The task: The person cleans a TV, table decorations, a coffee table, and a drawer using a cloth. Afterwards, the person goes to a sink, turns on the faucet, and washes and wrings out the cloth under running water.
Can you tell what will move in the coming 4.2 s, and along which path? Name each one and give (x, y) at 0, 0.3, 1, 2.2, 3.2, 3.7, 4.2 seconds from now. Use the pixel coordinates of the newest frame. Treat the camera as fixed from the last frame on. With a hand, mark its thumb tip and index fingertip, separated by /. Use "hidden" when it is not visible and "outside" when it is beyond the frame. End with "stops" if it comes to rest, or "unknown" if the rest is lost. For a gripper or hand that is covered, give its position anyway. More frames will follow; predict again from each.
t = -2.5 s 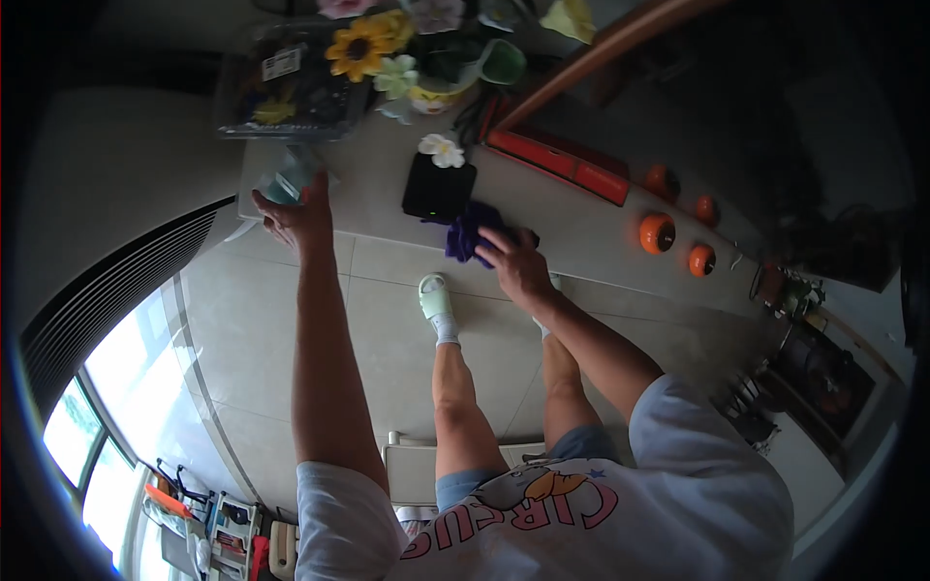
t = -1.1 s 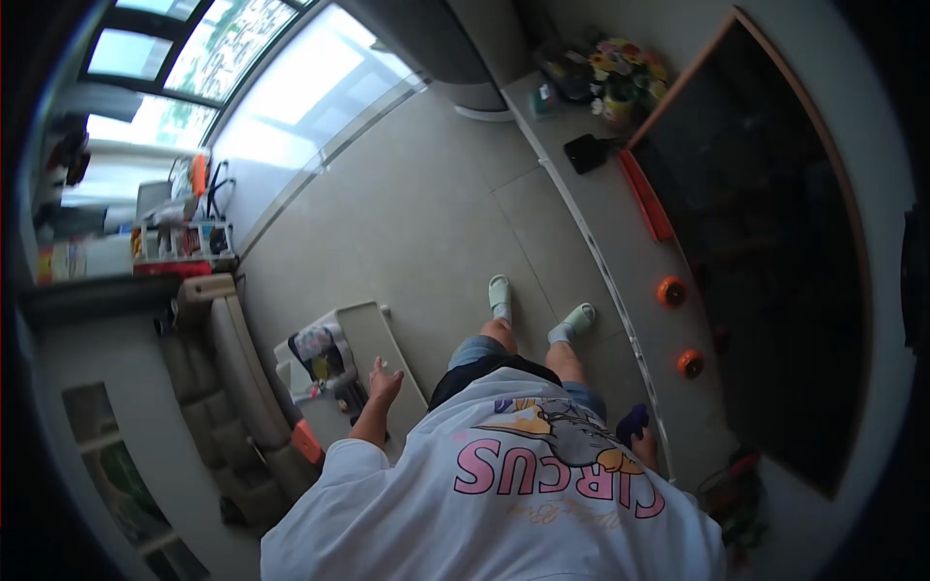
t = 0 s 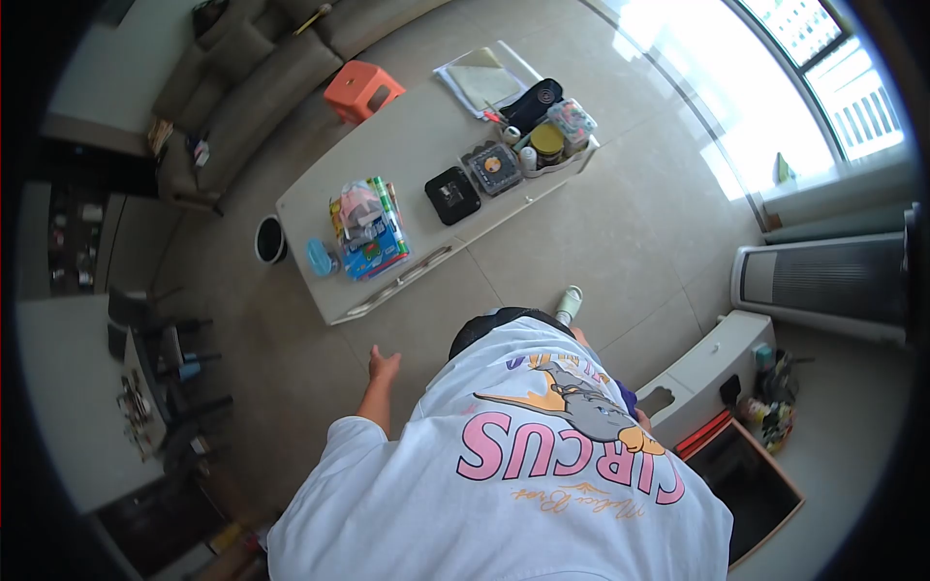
purple cloth: (626, 395) (654, 352) (654, 306) (446, 293) (352, 320) (292, 281) (267, 271)
left hand: (392, 355)/(368, 347) (427, 364)/(399, 361) (443, 435)/(429, 440) (375, 487)/(381, 493) (232, 440)/(235, 446) (209, 380)/(212, 384) (169, 319)/(170, 321)
right hand: (626, 418)/(630, 408) (662, 372)/(662, 361) (656, 329)/(654, 315) (385, 321)/(388, 315) (276, 345)/(282, 337) (228, 284)/(233, 279) (210, 265)/(215, 259)

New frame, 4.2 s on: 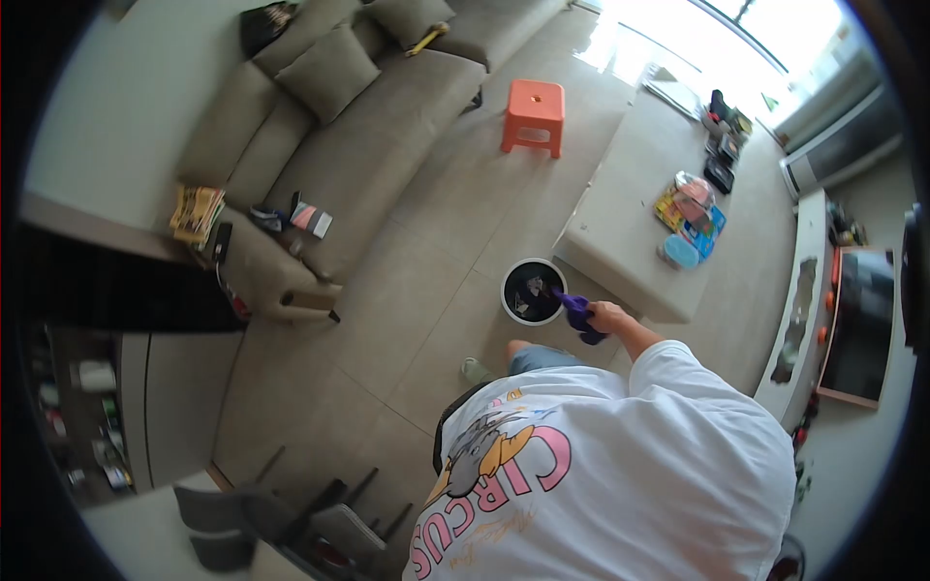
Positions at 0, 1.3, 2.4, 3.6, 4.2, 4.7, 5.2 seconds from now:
purple cloth: (583, 318) (621, 201) (621, 201) (692, 141) (653, 102) (634, 183) (696, 119)
left hand: (423, 493)/(412, 496) (372, 137)/(364, 134) (594, 49)/(597, 47) (624, 64)/(624, 61) (653, 84)/(646, 85) (657, 87)/(645, 83) (656, 78)/(645, 78)
right hand: (591, 322)/(585, 313) (586, 242)/(589, 257) (612, 197)/(621, 213) (677, 134)/(687, 136) (643, 105)/(649, 104) (624, 175)/(630, 181) (686, 114)/(693, 117)

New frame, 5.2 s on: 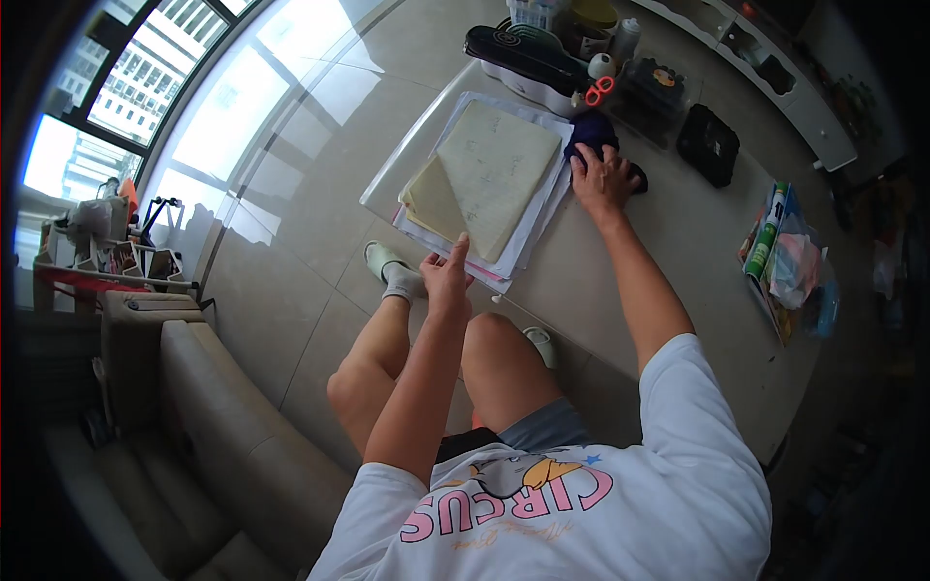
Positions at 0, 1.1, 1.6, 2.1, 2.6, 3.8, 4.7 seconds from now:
purple cloth: (594, 142) (597, 136) (593, 149) (589, 163) (609, 220) (775, 428) (772, 463)
stack of papers with yellow notebook: (482, 186) (474, 181) (476, 180) (483, 172) (390, 249) (481, 184) (480, 189)
left hand: (464, 235)/(437, 252) (450, 222)/(434, 233) (453, 220)/(429, 229) (458, 196)/(444, 196) (338, 302)/(348, 290) (431, 224)/(438, 216) (360, 360)/(342, 364)
right hand: (578, 166)/(584, 148) (585, 159)/(586, 142) (585, 183)/(585, 163) (584, 199)/(583, 178) (606, 252)/(608, 221) (757, 422)/(770, 419) (763, 464)/(772, 469)

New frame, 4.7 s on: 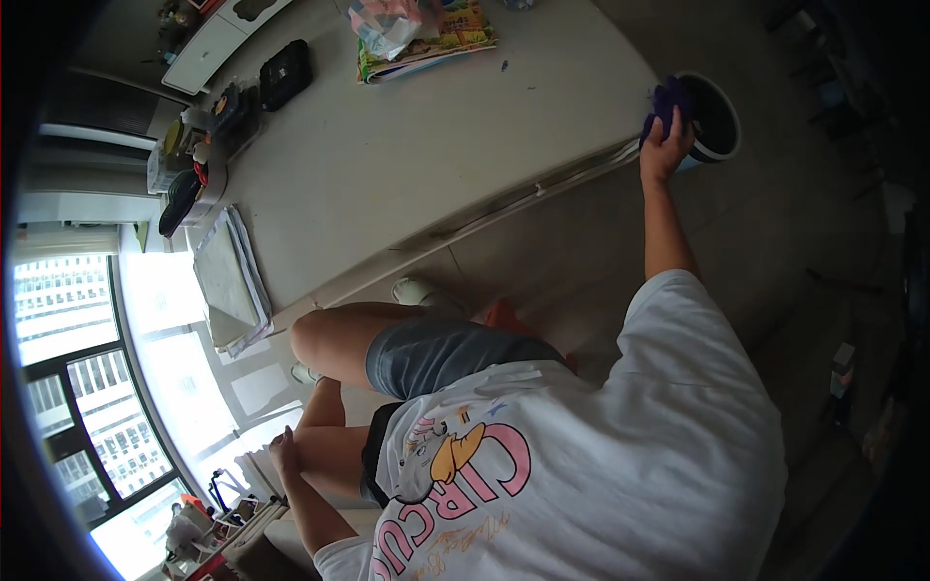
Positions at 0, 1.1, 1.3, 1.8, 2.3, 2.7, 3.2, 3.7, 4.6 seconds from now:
purple cloth: (667, 106) (532, 211) (539, 214) (530, 263) (439, 247) (650, 151) (562, 202) (522, 217) (627, 166)
cream drawer with decorative window: (538, 186) (544, 186) (541, 187) (538, 227) (522, 216) (538, 203) (537, 193) stops
left hand: (284, 425)/(289, 437) (290, 437)/(298, 449) (292, 442)/(300, 454) (291, 445)/(299, 455) (288, 436)/(297, 447) (288, 439)/(298, 449) (291, 443)/(300, 453) (295, 450)/(304, 461) (305, 474)/(316, 480)
right hand: (658, 120)/(676, 110) (528, 183)/(533, 177) (535, 190)/(540, 181) (518, 231)/(526, 224) (480, 251)/(448, 237) (664, 173)/(660, 147) (564, 180)/(562, 175) (510, 216)/(519, 198) (633, 148)/(624, 142)

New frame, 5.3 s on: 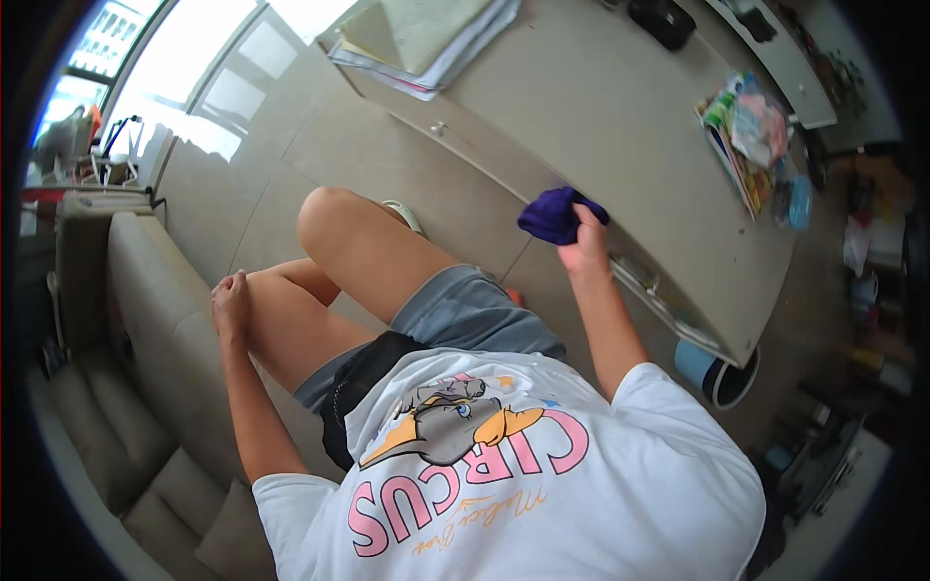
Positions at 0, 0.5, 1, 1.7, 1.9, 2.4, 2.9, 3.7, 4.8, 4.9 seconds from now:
purple cloth: (557, 215) (444, 164) (432, 161) (394, 202) (360, 232) (344, 224) (295, 150) (489, 255) (375, 231) (380, 221)
plain cream drawer with knob: (439, 128) (439, 128) (442, 132) (407, 166) (367, 188) (370, 198) (370, 198) (370, 198) (362, 200) (370, 188)
left hand: (238, 272)/(237, 280) (243, 329)/(248, 336) (241, 338)/(248, 341) (239, 332)/(246, 338) (240, 336)/(247, 341) (240, 332)/(247, 338) (237, 326)/(245, 332) (239, 330)/(244, 332) (237, 339)/(243, 342) (237, 339)/(243, 343)
right hand: (571, 202)/(567, 193) (435, 154)/(446, 129) (430, 149)/(435, 127) (390, 192)/(395, 172) (368, 234)/(357, 217) (366, 233)/(339, 218) (307, 150)/(300, 131) (503, 252)/(492, 234) (367, 236)/(361, 230) (375, 227)/(372, 222)

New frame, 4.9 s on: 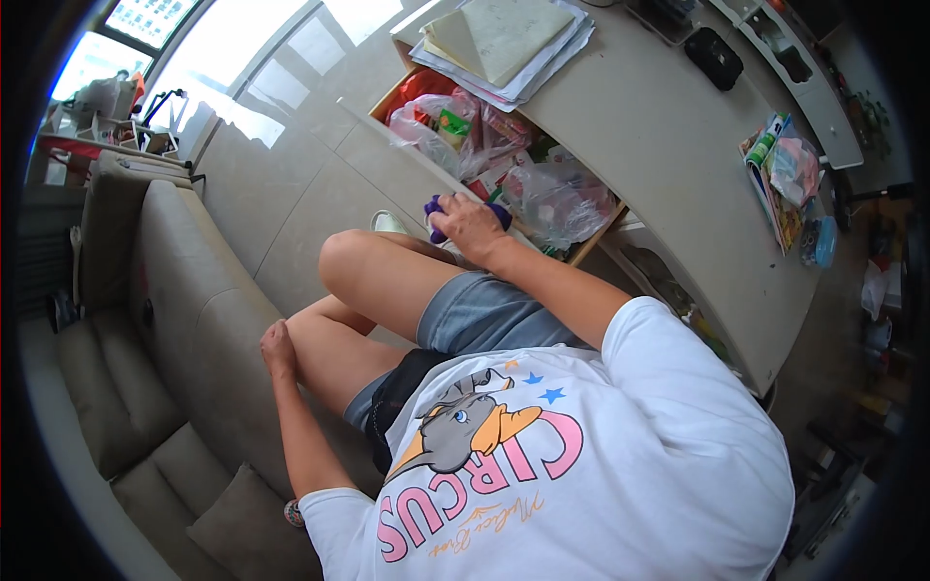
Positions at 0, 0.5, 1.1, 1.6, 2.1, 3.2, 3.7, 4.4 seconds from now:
purple cloth: (453, 218) (539, 161) (622, 125) (549, 156) (541, 241) (559, 242) (426, 137) (460, 165)
plain cream drawer with knob: (436, 187) (512, 137) stops
left hand: (278, 319)/(283, 325) (277, 320)/(282, 328) (270, 325)/(276, 328) (280, 332)/(283, 338) (281, 343)/(285, 347) stops
right hand: (447, 222)/(444, 218) (531, 161)/(533, 157) (628, 149)/(639, 130) (565, 186)/(560, 163) (527, 223)/(538, 219) (545, 251)/(559, 230) (432, 145)/(427, 132) (472, 184)/(463, 171)

